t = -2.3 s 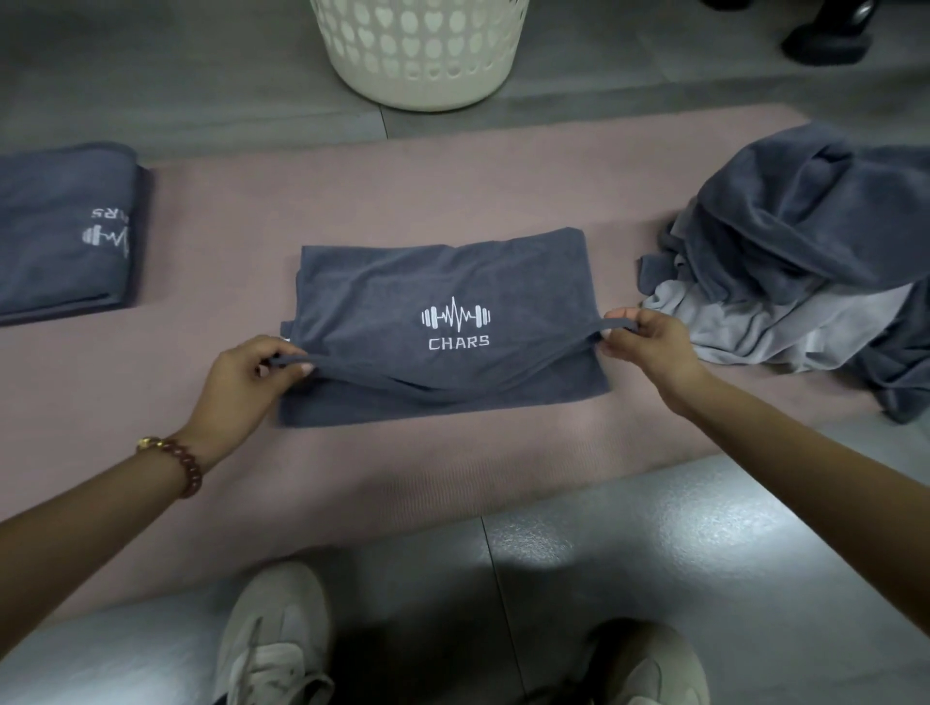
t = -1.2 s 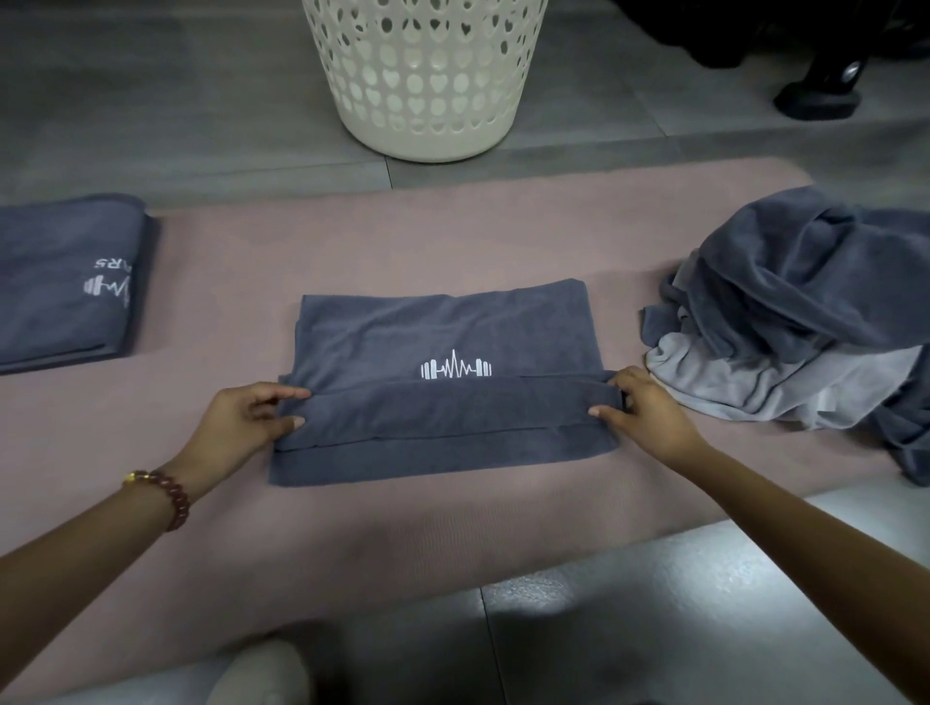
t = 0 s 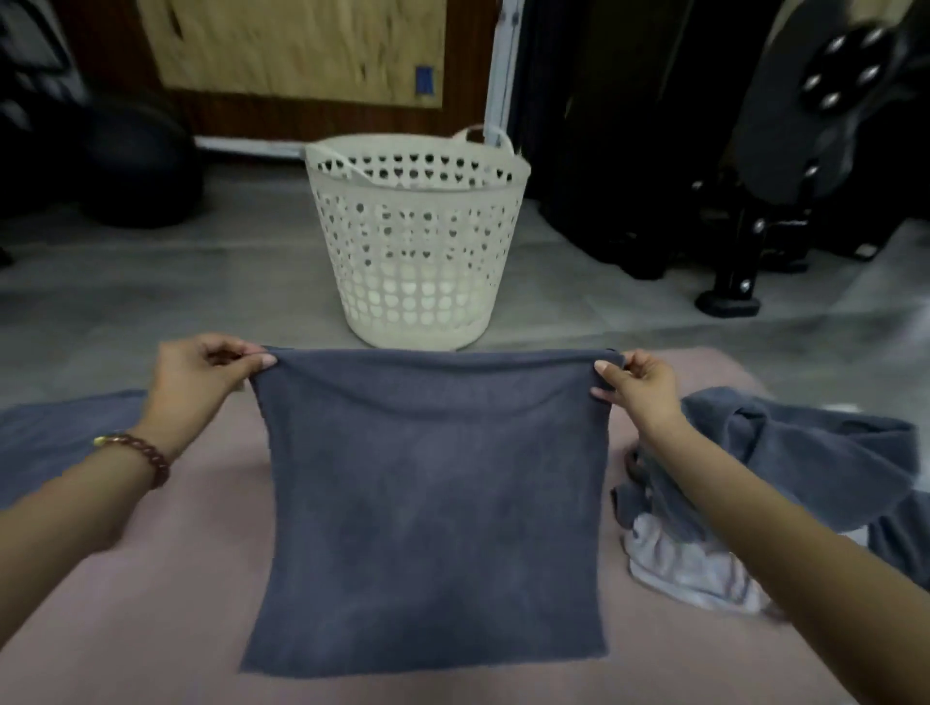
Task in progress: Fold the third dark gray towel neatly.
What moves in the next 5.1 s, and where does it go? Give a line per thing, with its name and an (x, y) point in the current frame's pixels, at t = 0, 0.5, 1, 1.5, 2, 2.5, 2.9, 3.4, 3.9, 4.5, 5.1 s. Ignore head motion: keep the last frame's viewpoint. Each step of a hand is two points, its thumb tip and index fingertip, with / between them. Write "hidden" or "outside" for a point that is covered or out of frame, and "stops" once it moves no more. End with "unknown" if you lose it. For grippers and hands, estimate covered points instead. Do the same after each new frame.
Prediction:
dark gray towel with white logo: (433, 501) (446, 171) (449, 236) (441, 434) (437, 483) (433, 476) (435, 492) (432, 508) (448, 498) (437, 505) (448, 508)
left hand: (272, 356)/(267, 353) outside (177, 17)/(182, 6) (280, 276)/(278, 273) (322, 370)/(324, 364) (390, 410)/(394, 389) (380, 391)/(371, 370) (405, 562)/(401, 534) (400, 588)/(390, 565) (400, 592)/(387, 570) (315, 661)/(296, 606)
right hand: (601, 363)/(614, 368) (712, 29)/(714, 29) (705, 92)/(707, 104) (606, 264)/(618, 260) (536, 365)/(538, 367) (445, 411)/(448, 386) (485, 393)/(500, 374) (562, 570)/(578, 576) (582, 540)/(594, 544) (553, 579)/(551, 556) (609, 593)/(626, 629)

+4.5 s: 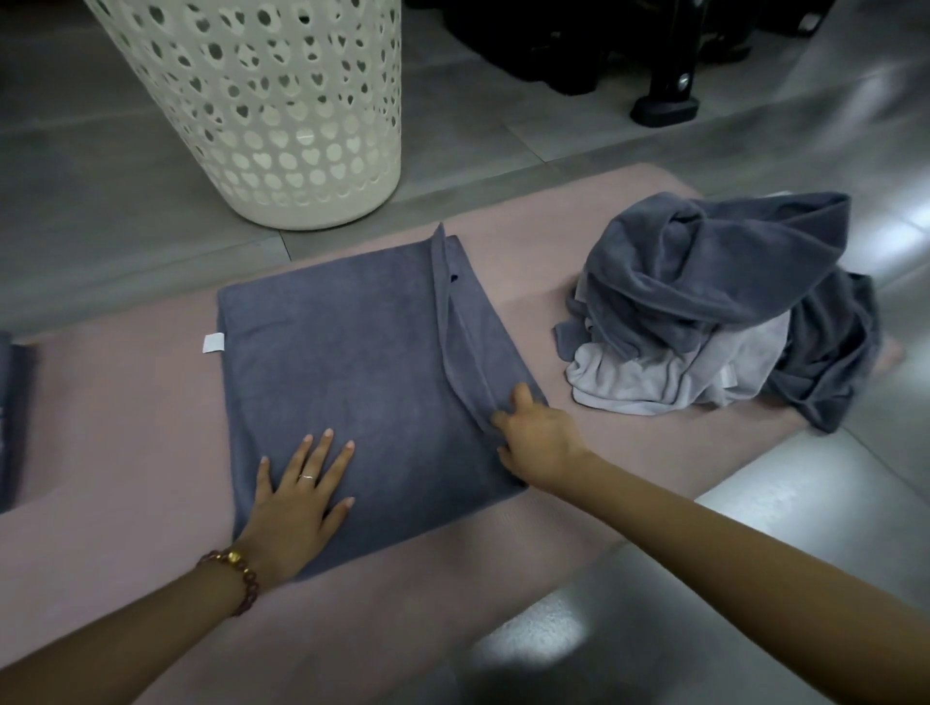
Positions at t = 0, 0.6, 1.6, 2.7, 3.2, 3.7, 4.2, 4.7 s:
dark gray towel with white logo: (371, 392) (382, 393) (376, 399) (372, 398) (380, 409) (389, 468) (396, 420) (396, 417)
left hand: (349, 483)/(336, 464) (280, 561)/(245, 520) (237, 570)/(219, 562) (246, 577)/(271, 547) (237, 589)/(233, 587) (214, 493)/(230, 487) (250, 374)/(243, 394) (232, 371)/(226, 384)
right hand: (500, 436)/(498, 415) (557, 434)/(575, 462) (558, 449)/(566, 449) (557, 456)/(540, 439) (584, 453)/(550, 471) (549, 427)/(536, 415) (501, 323)/(513, 340) (507, 314)/(514, 336)

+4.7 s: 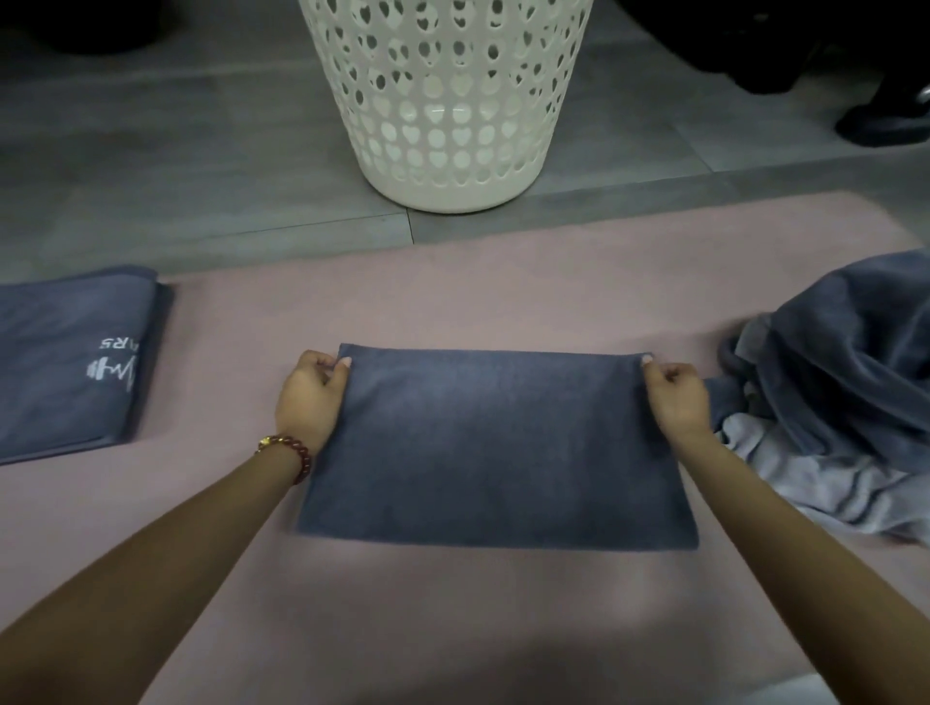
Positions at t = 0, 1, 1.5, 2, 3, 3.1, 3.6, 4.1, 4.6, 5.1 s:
dark gray towel with white logo: (497, 448) (490, 459) (498, 506) (497, 506) (497, 497) (498, 498) (496, 495) (495, 505) (464, 511) (404, 505)
left hand: (343, 359)/(334, 369) (322, 492)/(319, 471) (340, 529)/(318, 477) (329, 495)/(321, 471) (328, 408)/(338, 390) (328, 407)/(328, 383) (396, 457)/(379, 406) (370, 548)/(371, 488) (372, 546)/(382, 487) (382, 500)/(375, 434)
right hand: (648, 359)/(652, 387) (681, 491)/(659, 458) (681, 485)/(706, 455) (664, 456)/(677, 433) (655, 393)/(658, 397) (646, 395)/(657, 394) (615, 465)/(627, 413) (641, 558)/(698, 502) (563, 483)/(587, 420) (406, 589)/(430, 476)

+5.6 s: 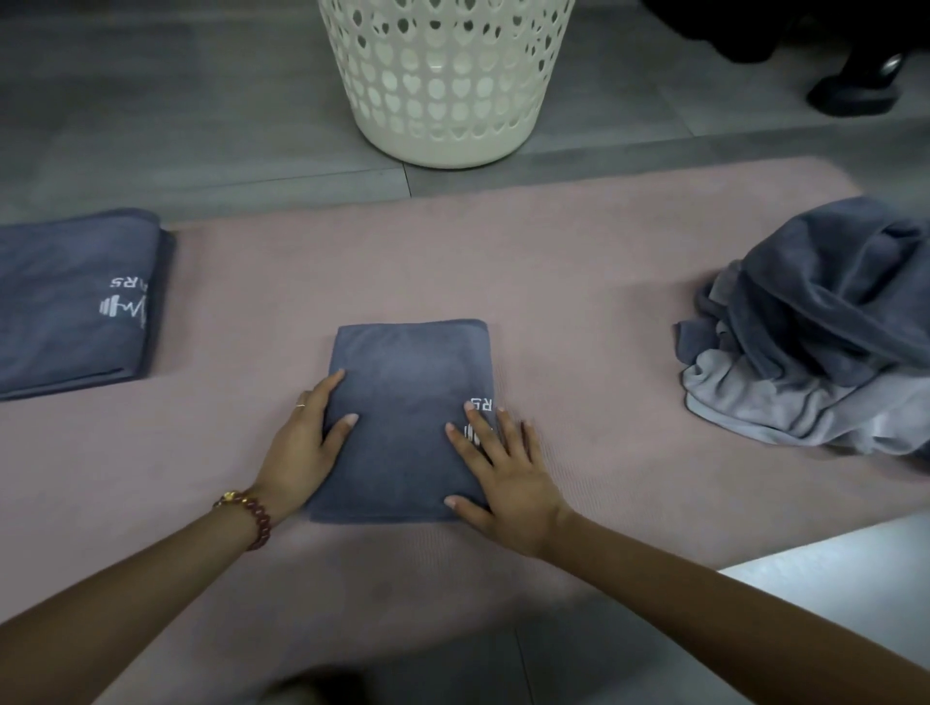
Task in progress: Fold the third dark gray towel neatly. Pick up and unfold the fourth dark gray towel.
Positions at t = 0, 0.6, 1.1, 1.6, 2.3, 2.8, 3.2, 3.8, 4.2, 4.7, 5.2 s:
dark gray towel with white logo: (408, 419) (408, 418) (415, 415) (404, 409) (382, 417) (289, 410) outside outside outside outside outside
dark gray towel with white logo: (840, 288) (840, 288) (840, 288) (840, 288) (840, 288) (840, 288) (840, 288) (840, 288) (840, 288) (840, 288) outside
left hand: (351, 414)/(343, 370) (369, 438)/(354, 388) (405, 417)/(404, 384) (384, 459)/(351, 381) (381, 435)/(346, 370) (349, 434)/(355, 353) outside outside outside (533, 272)/(549, 268) (673, 339)/(686, 325)
right hand: (446, 487)/(453, 426) (495, 516)/(471, 469) (427, 415)/(429, 359) (473, 448)/(460, 399) (460, 430)/(455, 386) (434, 413)/(414, 354) (97, 261)/(81, 201) (88, 302)/(79, 253) (139, 354)/(114, 304) (603, 327)/(576, 311) (869, 316)/(876, 317)

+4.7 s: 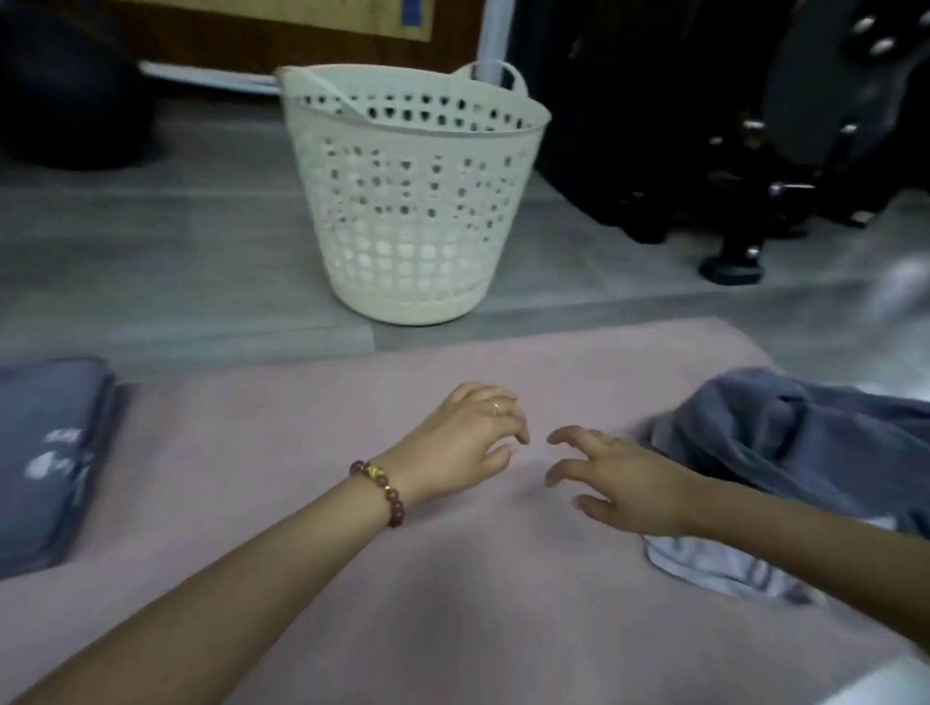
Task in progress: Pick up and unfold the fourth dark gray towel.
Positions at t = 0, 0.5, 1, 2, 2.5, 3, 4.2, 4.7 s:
dark gray towel with white logo: (806, 443) (839, 459) (562, 480) (474, 539) (468, 538) (480, 539) (389, 555) (393, 587)
left hand: (510, 444)/(525, 439) (642, 513)/(652, 496) (479, 405)/(484, 410) (388, 422)/(391, 389) (437, 436)/(440, 367) (387, 369)/(397, 331) (260, 491)/(291, 459) (521, 675)/(551, 636)
right hand: (577, 496)/(550, 477) (805, 483)/(811, 484) (545, 429)/(541, 390) (609, 449)/(600, 442) (502, 440)/(494, 405) (562, 508)/(542, 505) (578, 677)/(576, 677) (535, 545)/(569, 494)

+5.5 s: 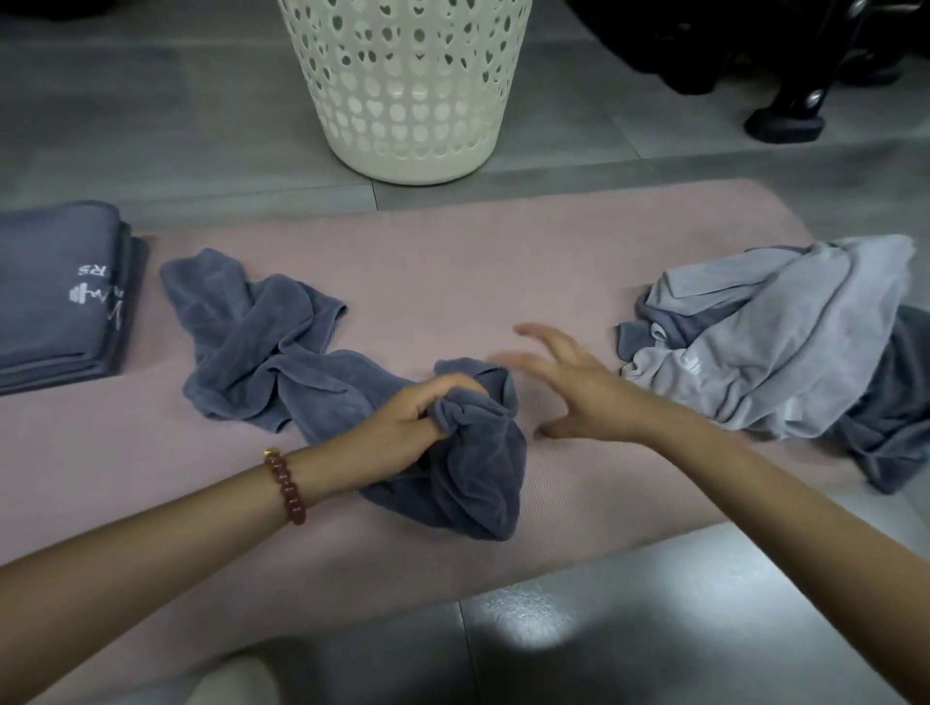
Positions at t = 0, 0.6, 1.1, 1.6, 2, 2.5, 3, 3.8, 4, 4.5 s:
dark gray towel with white logo: (356, 395) (303, 434) (176, 470) (251, 405) (362, 365) (362, 372) (355, 371) hidden hidden hidden
left hand: (473, 410)/(499, 411) (205, 380)/(250, 378) outside outside (147, 302)/(194, 311) (158, 267)/(155, 305) (123, 282)/(103, 302) unknown
right hand: (536, 431)/(497, 358) (401, 423)/(335, 370) (203, 460)/(192, 441) (376, 269)/(376, 262) (555, 227)/(549, 235) (562, 255)/(556, 247) (553, 214)/(531, 209) unknown

